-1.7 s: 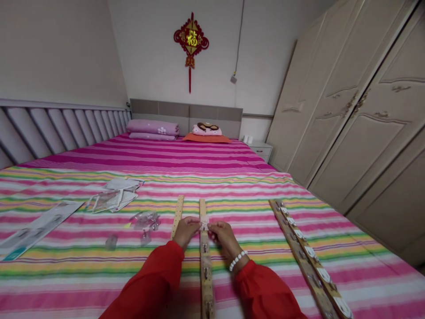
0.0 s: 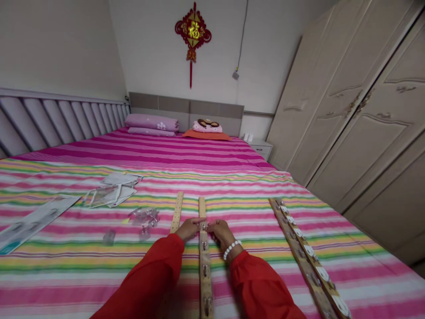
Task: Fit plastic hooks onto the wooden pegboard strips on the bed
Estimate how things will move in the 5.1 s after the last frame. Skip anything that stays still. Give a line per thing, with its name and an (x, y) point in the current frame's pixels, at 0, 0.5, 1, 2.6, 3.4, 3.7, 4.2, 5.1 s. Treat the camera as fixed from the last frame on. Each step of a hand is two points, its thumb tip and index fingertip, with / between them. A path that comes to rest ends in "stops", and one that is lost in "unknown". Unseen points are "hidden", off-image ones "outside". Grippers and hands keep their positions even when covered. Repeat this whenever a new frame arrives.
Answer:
wooden strip with clear hooks: (205, 255) (205, 255) (205, 255) (206, 280) (205, 272) (206, 272) (205, 279) (205, 279)
clear plastic adhesive hook: (204, 227) (204, 226) (204, 228) (205, 249) stops
clear plastic adhesive hook: (110, 237) (110, 237) (110, 237) (110, 237) (113, 238) (132, 237) (187, 261) (199, 259)
right hand: (205, 228)/(210, 226) (200, 228)/(210, 227) (205, 227)/(211, 229) (206, 251)/(212, 261) (210, 249)/(210, 254) (212, 248)/(214, 254) (210, 250)/(205, 253) (209, 263)/(207, 258)

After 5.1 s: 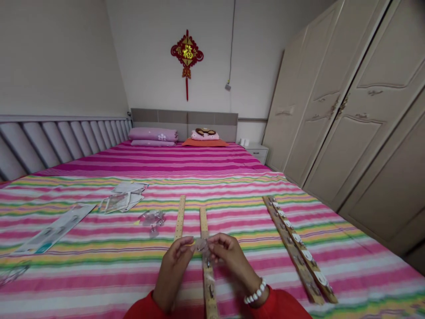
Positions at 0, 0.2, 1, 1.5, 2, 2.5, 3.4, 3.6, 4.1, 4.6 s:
clear plastic adhesive hook: (201, 245) (203, 248) (204, 248) (204, 248) (203, 249) (203, 249) (205, 224) (205, 221) (205, 222) (204, 226)
left hand: (194, 246)/(192, 240) (192, 244)/(194, 246) (203, 251)/(203, 247) (193, 242)/(197, 249) (200, 250)/(198, 248) (202, 250)/(198, 248) (206, 221)/(202, 222) (208, 221)/(203, 220) (205, 225)/(201, 224) (205, 226)/(201, 225)
right hand: (208, 245)/(208, 243) (208, 244)/(207, 242) (208, 248)/(206, 230) (208, 245)/(209, 249) (208, 242)/(208, 246) (206, 242)/(206, 239) (208, 223)/(210, 225) (207, 221)/(210, 223) (208, 225)/(209, 226) (207, 226)/(208, 226)

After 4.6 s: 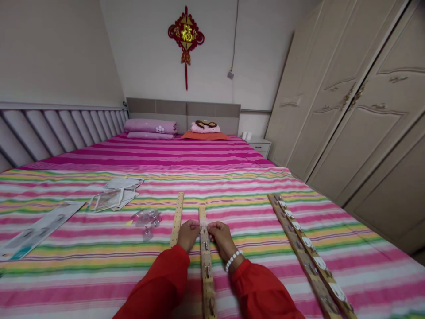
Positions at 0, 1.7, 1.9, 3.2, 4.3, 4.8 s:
clear plastic adhesive hook: (147, 234) (147, 234) (147, 234) hidden (137, 234) (161, 233)
left hand: (205, 228)/(200, 226) (205, 232)/(205, 221) (207, 230)/(207, 222) (148, 242)/(152, 232) (140, 228)/(142, 226) (167, 226)/(165, 224)
right hand: (207, 228)/(208, 228) (204, 231)/(201, 221) (206, 231)/(203, 222) (212, 232)/(212, 219) (212, 231)/(211, 219) (207, 225)/(209, 222)

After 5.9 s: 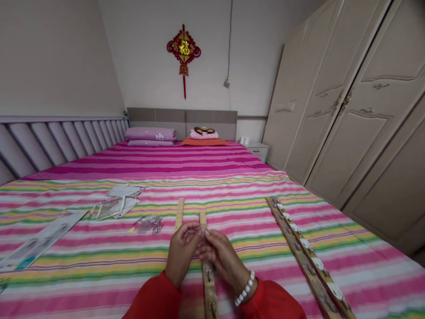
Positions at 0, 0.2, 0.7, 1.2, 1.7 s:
clear plastic adhesive hook: (201, 234) (202, 237) (202, 229) (202, 230) (204, 217)
left hand: (204, 230)/(199, 227) (203, 233)/(199, 228) (201, 235)/(199, 232) (202, 224)/(200, 225) (205, 213)/(202, 214)
right hand: (205, 230)/(201, 236) (204, 235)/(205, 238) (209, 230)/(210, 231) (206, 225)/(207, 226) (206, 214)/(208, 217)

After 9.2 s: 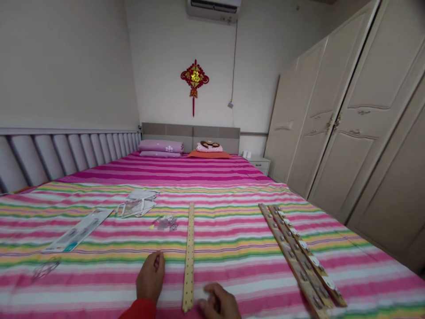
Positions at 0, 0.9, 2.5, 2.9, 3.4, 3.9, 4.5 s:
pale perforated wooden strip: (190, 253) (202, 251) (203, 256) stops
pile of clear plastic hooks: (166, 223) (166, 223) (176, 226) (176, 232) stops
left hand: (162, 255)/(162, 258) (162, 256)/(163, 260) (176, 233)/(175, 224) (170, 246)/(171, 236) (167, 252)/(163, 247) (163, 247)/(162, 248) (151, 257)/(154, 244)

